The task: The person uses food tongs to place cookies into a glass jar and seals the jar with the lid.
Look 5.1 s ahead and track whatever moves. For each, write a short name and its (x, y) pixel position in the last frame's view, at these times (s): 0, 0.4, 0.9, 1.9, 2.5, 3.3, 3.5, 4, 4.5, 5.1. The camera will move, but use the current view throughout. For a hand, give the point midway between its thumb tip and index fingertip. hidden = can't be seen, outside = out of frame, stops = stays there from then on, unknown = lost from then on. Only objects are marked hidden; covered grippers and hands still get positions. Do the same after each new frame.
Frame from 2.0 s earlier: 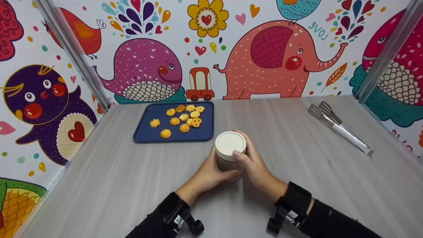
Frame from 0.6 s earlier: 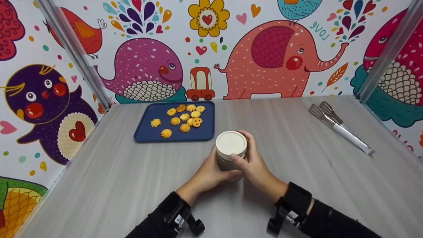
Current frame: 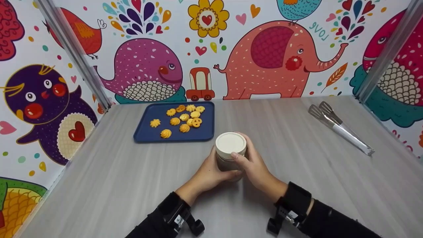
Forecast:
cream jar lid: (231, 145) (231, 143) (243, 130) (262, 121) (258, 134) (266, 150) (269, 153) (272, 157) stops
right hand: (233, 145) (232, 145) (244, 132) (259, 122) (252, 137) (262, 158) (264, 161) (266, 166) stops

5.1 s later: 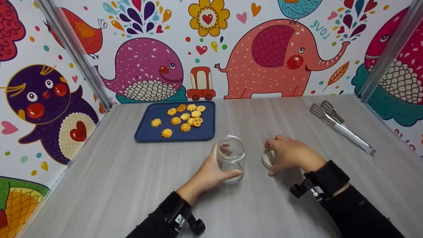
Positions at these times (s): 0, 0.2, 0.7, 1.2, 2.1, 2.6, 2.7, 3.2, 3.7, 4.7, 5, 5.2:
blue tray of cookies: (176, 122) (176, 122) (176, 122) (176, 122) (176, 122) (177, 121) (177, 121) (177, 121) (188, 120) (212, 119) (219, 118) (223, 118)
golden swirl cookie: (186, 128) (186, 128) (186, 128) (186, 128) (186, 128) (186, 128) (186, 128) (187, 128) (196, 126) (220, 124) (228, 124) (231, 124)
left hand: (235, 161) (235, 160) (235, 160) (225, 152) (129, 136) (135, 135) (136, 135) (137, 135) (146, 134) (171, 132) (179, 132) (183, 132)

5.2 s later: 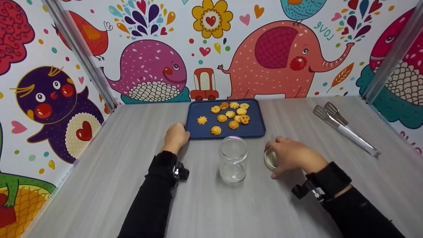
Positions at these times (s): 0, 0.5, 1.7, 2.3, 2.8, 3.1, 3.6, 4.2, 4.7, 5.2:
left hand: (186, 133) (189, 134) (195, 127) (232, 158) (238, 160) stops
right hand: (268, 168) (268, 168) (268, 169) (268, 168) (267, 167) (276, 148) (347, 131) (353, 137) (352, 136) unknown

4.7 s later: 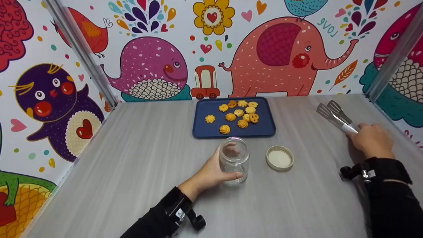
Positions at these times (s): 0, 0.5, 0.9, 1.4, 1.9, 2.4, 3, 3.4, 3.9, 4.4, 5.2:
metal food tongs: (349, 128) (344, 122) (340, 117) (300, 115) (281, 129) (273, 133) (265, 131) (266, 131) (268, 132) (269, 132) (274, 127)
golden swirl cookie: (243, 124) (243, 124) (243, 124) (243, 124) (243, 124) (243, 124) (243, 124) (243, 123) (245, 123) (246, 123) (249, 117)

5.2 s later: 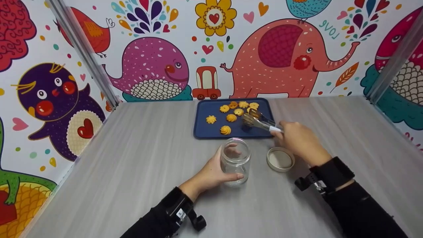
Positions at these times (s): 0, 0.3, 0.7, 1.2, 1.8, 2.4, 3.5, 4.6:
metal food tongs: (275, 128) (281, 121) (287, 115) (283, 131) (280, 141) (279, 142) (279, 141) (295, 117)
golden swirl cookie: (250, 118) (252, 108) (252, 103) (241, 128) (238, 141) (236, 149) (229, 168) (229, 168)
right hand: (276, 136) (281, 130) (286, 126) (283, 140) (280, 150) (278, 152) (279, 148) (294, 126)

